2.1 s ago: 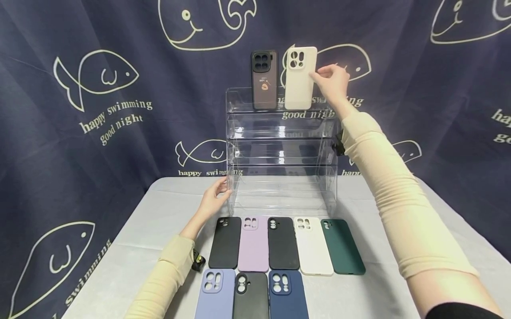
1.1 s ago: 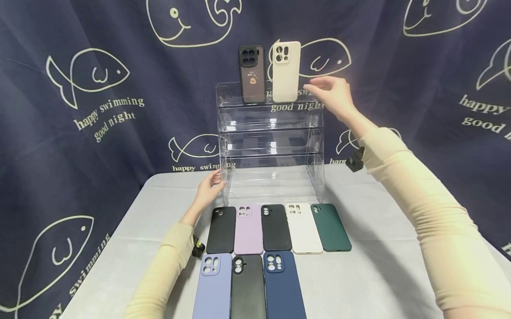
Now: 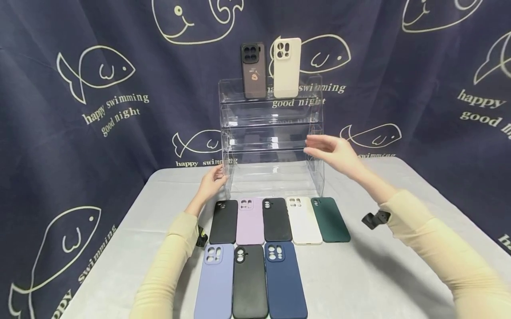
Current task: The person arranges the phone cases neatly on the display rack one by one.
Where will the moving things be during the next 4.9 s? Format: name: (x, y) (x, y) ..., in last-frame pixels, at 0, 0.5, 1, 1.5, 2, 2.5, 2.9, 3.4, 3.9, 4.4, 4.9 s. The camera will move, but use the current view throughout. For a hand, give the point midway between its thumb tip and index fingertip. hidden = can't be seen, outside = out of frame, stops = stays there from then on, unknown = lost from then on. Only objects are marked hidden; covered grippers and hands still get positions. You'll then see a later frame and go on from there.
navy blue phone case: (285, 277) (285, 277) (285, 277) (285, 277) (286, 279) (287, 287) (288, 277) (291, 243) (297, 189) (303, 139) (301, 104)
right hand: (312, 143) (305, 189) (292, 233) (294, 254) (295, 254) (298, 267) (301, 252) (302, 216) (312, 162) (321, 112) (318, 75)

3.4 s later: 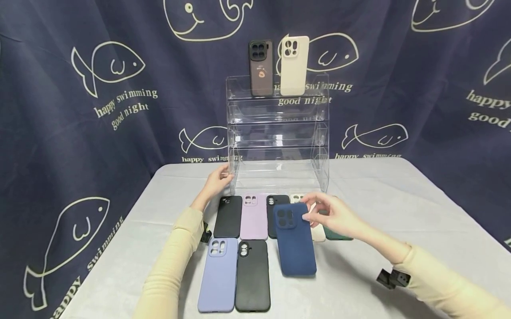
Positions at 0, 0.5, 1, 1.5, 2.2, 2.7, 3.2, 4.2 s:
navy blue phone case: (295, 239) (302, 185) (309, 136) (307, 101) (301, 84) (294, 91) stops
right hand: (307, 212) (318, 158) (328, 109) (326, 73) (320, 57) (312, 67) (317, 70) (320, 101)

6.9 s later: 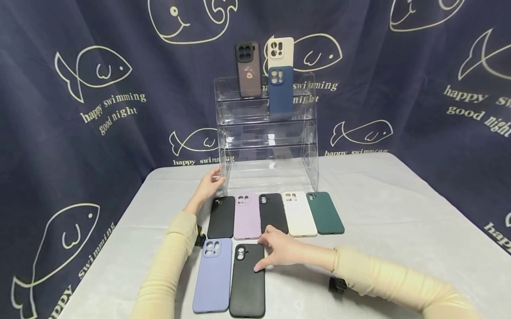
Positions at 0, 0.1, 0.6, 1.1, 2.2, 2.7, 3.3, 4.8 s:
black phone case with oval camera cutout: (248, 279) (248, 280) (254, 262) (271, 222) (274, 113) (261, 91) (254, 92) (253, 96)
right hand: (262, 258) (263, 260) (270, 235) (286, 196) (291, 85) (280, 66) (268, 66) (309, 114)

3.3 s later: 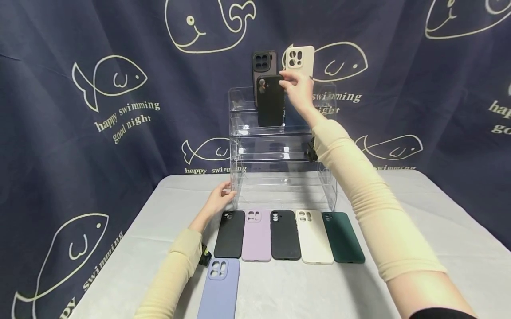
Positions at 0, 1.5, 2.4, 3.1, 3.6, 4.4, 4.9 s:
left hand: (238, 187) (238, 186) (237, 186) (238, 186) (237, 191) (222, 227) (220, 256)
right hand: (286, 75) (329, 127) (342, 175) (339, 181) stops

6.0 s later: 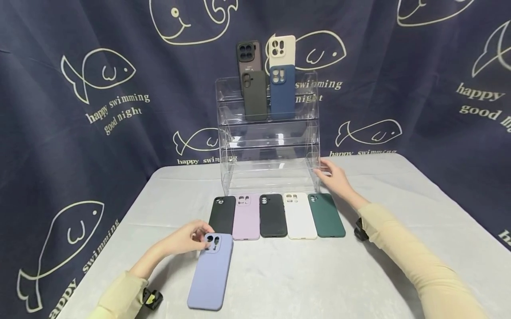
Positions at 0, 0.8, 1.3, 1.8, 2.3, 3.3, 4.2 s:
periwinkle blue phone case: (211, 270) (226, 239) (238, 207) (249, 186) (260, 165) (272, 120) (282, 118)
left hand: (214, 241) (229, 208) (236, 180) (245, 161) (254, 141) (265, 97) (275, 98)

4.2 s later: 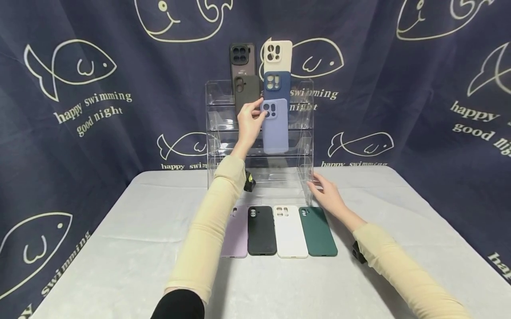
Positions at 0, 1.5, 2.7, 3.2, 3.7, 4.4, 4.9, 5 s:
left hand: (269, 105) (225, 152) (186, 193) (202, 205) (205, 211) (208, 219) (203, 220) (203, 218)

